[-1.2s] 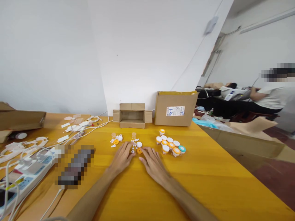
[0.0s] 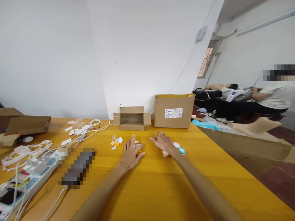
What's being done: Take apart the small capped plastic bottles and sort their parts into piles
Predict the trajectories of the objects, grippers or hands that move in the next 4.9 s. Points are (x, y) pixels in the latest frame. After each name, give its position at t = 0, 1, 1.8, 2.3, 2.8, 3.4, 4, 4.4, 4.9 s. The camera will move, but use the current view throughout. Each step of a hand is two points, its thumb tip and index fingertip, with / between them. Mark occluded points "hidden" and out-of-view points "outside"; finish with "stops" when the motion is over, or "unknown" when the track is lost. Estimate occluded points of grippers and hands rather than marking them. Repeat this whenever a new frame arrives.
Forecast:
orange cap ring: (140, 151) hidden hidden hidden (135, 144) stops
white round lid: (138, 146) (139, 141) stops
bunch of small capped bottles: (173, 148) (177, 152) (175, 159) (175, 160) (174, 161) (174, 161) (177, 152) (178, 157) (178, 157)
small clear plastic bottle: hidden hidden hidden hidden hidden hidden (166, 157) (154, 165) (149, 166)
orange cap with white top: hidden hidden hidden hidden hidden hidden (166, 155) (154, 163) (149, 164)
left hand: (143, 154)/(143, 146) (141, 141)/(141, 137) (141, 140)/(140, 137) (140, 141)/(138, 132) (135, 145)/(132, 136) (131, 143)/(129, 137) (133, 149)/(132, 143) (132, 147)/(132, 144) (130, 154)/(130, 147)
right hand: (150, 139)/(152, 140) (154, 145)/(159, 152) (161, 140)/(162, 144) (163, 145)/(162, 147) (162, 148)/(163, 150) (161, 151)/(164, 153) (161, 155)/(164, 154) (151, 164)/(152, 162) (146, 170)/(147, 166)

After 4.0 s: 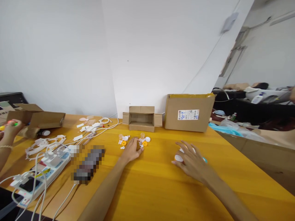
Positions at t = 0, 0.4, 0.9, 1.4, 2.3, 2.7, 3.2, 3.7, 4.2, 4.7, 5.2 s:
small clear plastic bottle: (179, 161) (165, 168) (160, 169) (160, 170) (158, 166) (158, 167) (156, 166) (153, 162) stops
orange cap with white top: (178, 158) (165, 166) (160, 166) (160, 167) (158, 164) (154, 165) (151, 165) (148, 162) stops
left hand: (142, 148)/(141, 142) (141, 146)/(141, 143) (139, 153)/(139, 146) (132, 156)/(130, 151) (162, 170)/(163, 166) (158, 170)/(158, 166) (158, 172)/(154, 165) (154, 168)/(150, 161) (155, 170)/(150, 158) (155, 169)/(151, 159) (156, 169)/(152, 159)
right hand: (173, 158)/(176, 157) (161, 167)/(163, 164) (156, 171)/(157, 168) (156, 172)/(156, 169) (159, 171)/(158, 155) (155, 170)/(157, 162) (154, 166)/(154, 165) (150, 160)/(147, 160) (151, 161)/(151, 158) (150, 164)/(150, 159) (150, 165)/(149, 158)

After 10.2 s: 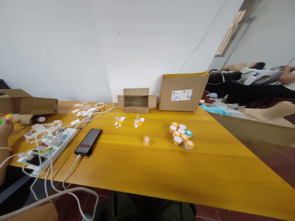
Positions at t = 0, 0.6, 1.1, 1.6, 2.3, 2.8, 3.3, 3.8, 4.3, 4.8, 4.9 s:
orange cap with white top: (147, 144) (147, 144) (147, 144) (145, 142) (143, 140) stops

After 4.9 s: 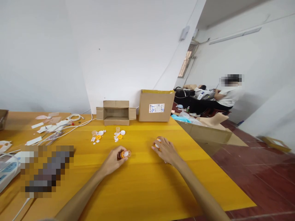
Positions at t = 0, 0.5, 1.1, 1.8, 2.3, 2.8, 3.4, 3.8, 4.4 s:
bunch of small capped bottles: (163, 150) (166, 152) (169, 155) stops
small clear plastic bottle: (128, 153) (127, 154) (128, 155) (125, 156) (125, 155) (126, 155) (132, 151) (132, 150) (135, 141)
right hand: (152, 146)/(152, 146) (153, 149)/(152, 145) (138, 151)/(137, 145) (127, 155)/(126, 157) (126, 156)/(126, 153) (127, 156)/(124, 155) (133, 151)/(131, 146) (132, 153)/(130, 151) (135, 144)/(134, 142)

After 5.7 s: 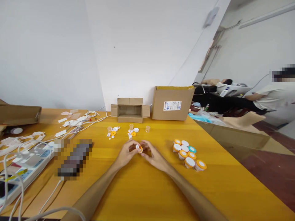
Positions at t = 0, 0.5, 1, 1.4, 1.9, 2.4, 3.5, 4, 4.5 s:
orange cap with white top: (140, 150) (141, 151) (141, 151) (141, 152) (140, 152) (139, 151) (137, 156) stops
left hand: (141, 149)/(140, 149) (139, 151)/(140, 151) (138, 151)/(140, 153) (140, 151)/(141, 152) (140, 149)/(140, 151) (136, 145)/(136, 145) (143, 151)/(143, 149) stops
right hand: (141, 153)/(140, 142) (138, 155)/(138, 152) (137, 155)/(137, 153) (136, 155)/(137, 154) (136, 155)/(137, 153) (136, 156)/(137, 151) (141, 147)/(140, 152) (143, 146)/(142, 155) (144, 146)/(143, 156)

